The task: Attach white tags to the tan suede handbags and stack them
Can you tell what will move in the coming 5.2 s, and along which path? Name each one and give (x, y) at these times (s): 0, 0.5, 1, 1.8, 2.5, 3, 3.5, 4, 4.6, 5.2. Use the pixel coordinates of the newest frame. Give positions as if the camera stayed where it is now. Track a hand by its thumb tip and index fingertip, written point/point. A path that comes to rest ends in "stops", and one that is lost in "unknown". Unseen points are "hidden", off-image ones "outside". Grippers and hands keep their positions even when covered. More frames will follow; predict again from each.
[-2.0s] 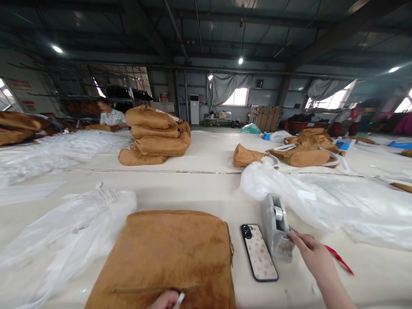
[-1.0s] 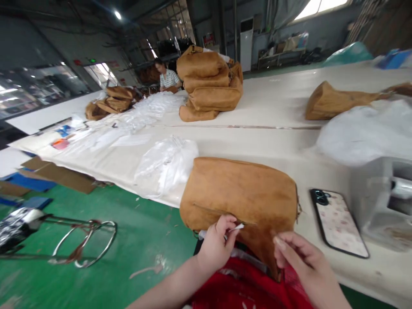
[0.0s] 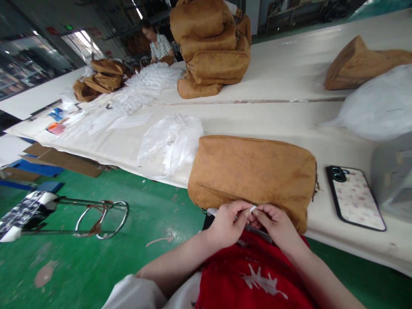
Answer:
tan suede handbag: (252, 176) (252, 175) (252, 177) (251, 177) (251, 175) (251, 174) (249, 171) (248, 168) (250, 167) (253, 165)
small white tag: (253, 209) (253, 208) (251, 209) (251, 209) (256, 207) (251, 201) (264, 203) hidden hidden hidden
left hand: (249, 211)/(256, 213) (247, 216)/(253, 210) (249, 213)/(253, 214) (244, 218)/(252, 215) (247, 195)/(254, 195) (256, 194)/(259, 194) (257, 196)/(255, 195) (262, 193)/(258, 193) (263, 185)/(262, 184) (264, 184)/(265, 179)
right hand: (252, 210)/(250, 217) (256, 209)/(257, 218) (254, 211)/(253, 222) (254, 210)/(256, 224) (256, 214)/(257, 209) (254, 208)/(248, 202) (266, 203)/(263, 206) (268, 192)/(269, 197) (273, 196)/(272, 199) (272, 196)/(272, 200)

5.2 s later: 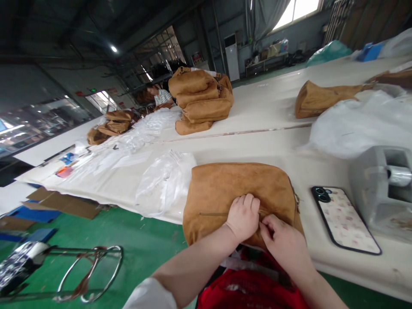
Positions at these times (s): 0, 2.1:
left hand: (254, 212)/(255, 207) (207, 189)/(201, 183)
right hand: (263, 225)/(264, 230) (278, 215)/(279, 196)

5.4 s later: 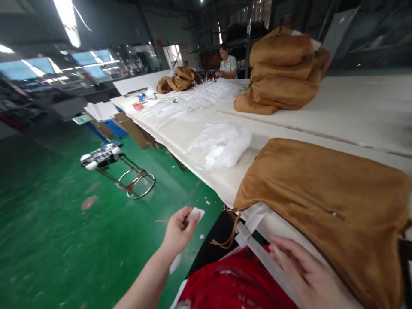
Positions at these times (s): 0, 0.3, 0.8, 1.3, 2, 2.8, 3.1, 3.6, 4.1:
tan suede handbag: (325, 202) (309, 194) (291, 188) (290, 184) (293, 186) (293, 186) (297, 187) (303, 192) (306, 193)
white paper tag strip: (196, 215) (202, 222) (211, 225) (212, 234) (211, 232) (216, 227) (218, 222) (223, 220) (230, 212)
left hand: (200, 215)/(197, 221) (206, 224)/(200, 229) (213, 227)/(211, 233) (213, 239)/(214, 244) (213, 237)/(213, 242) (216, 225)/(214, 235) (216, 220)/(210, 232) (218, 219)/(215, 228) (227, 211)/(221, 222)

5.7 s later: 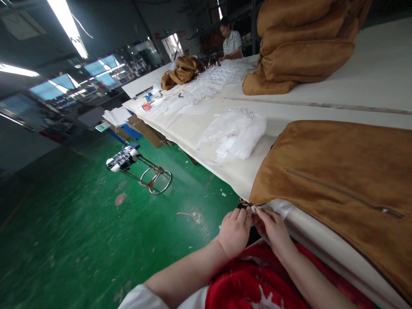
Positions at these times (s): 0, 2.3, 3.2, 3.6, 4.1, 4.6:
tan suede handbag: (340, 185) (369, 194) (341, 186) (334, 185) stops
left hand: (248, 221)/(250, 209) (249, 216)/(250, 227) (248, 213)/(247, 225) (250, 219)/(244, 227) (247, 216)/(246, 225) (245, 223)/(247, 225)

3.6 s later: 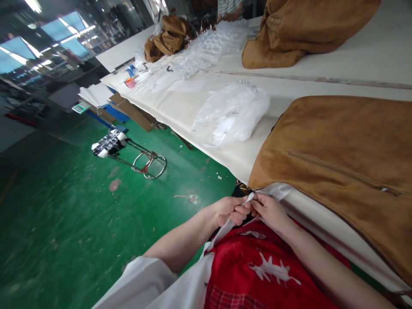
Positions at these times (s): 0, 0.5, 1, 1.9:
tan suede handbag: (341, 165) (339, 164) (340, 166) (370, 170)
right hand: (248, 202)/(248, 205) (252, 196)/(252, 204) (246, 200)/(248, 208) (253, 204)/(263, 217)

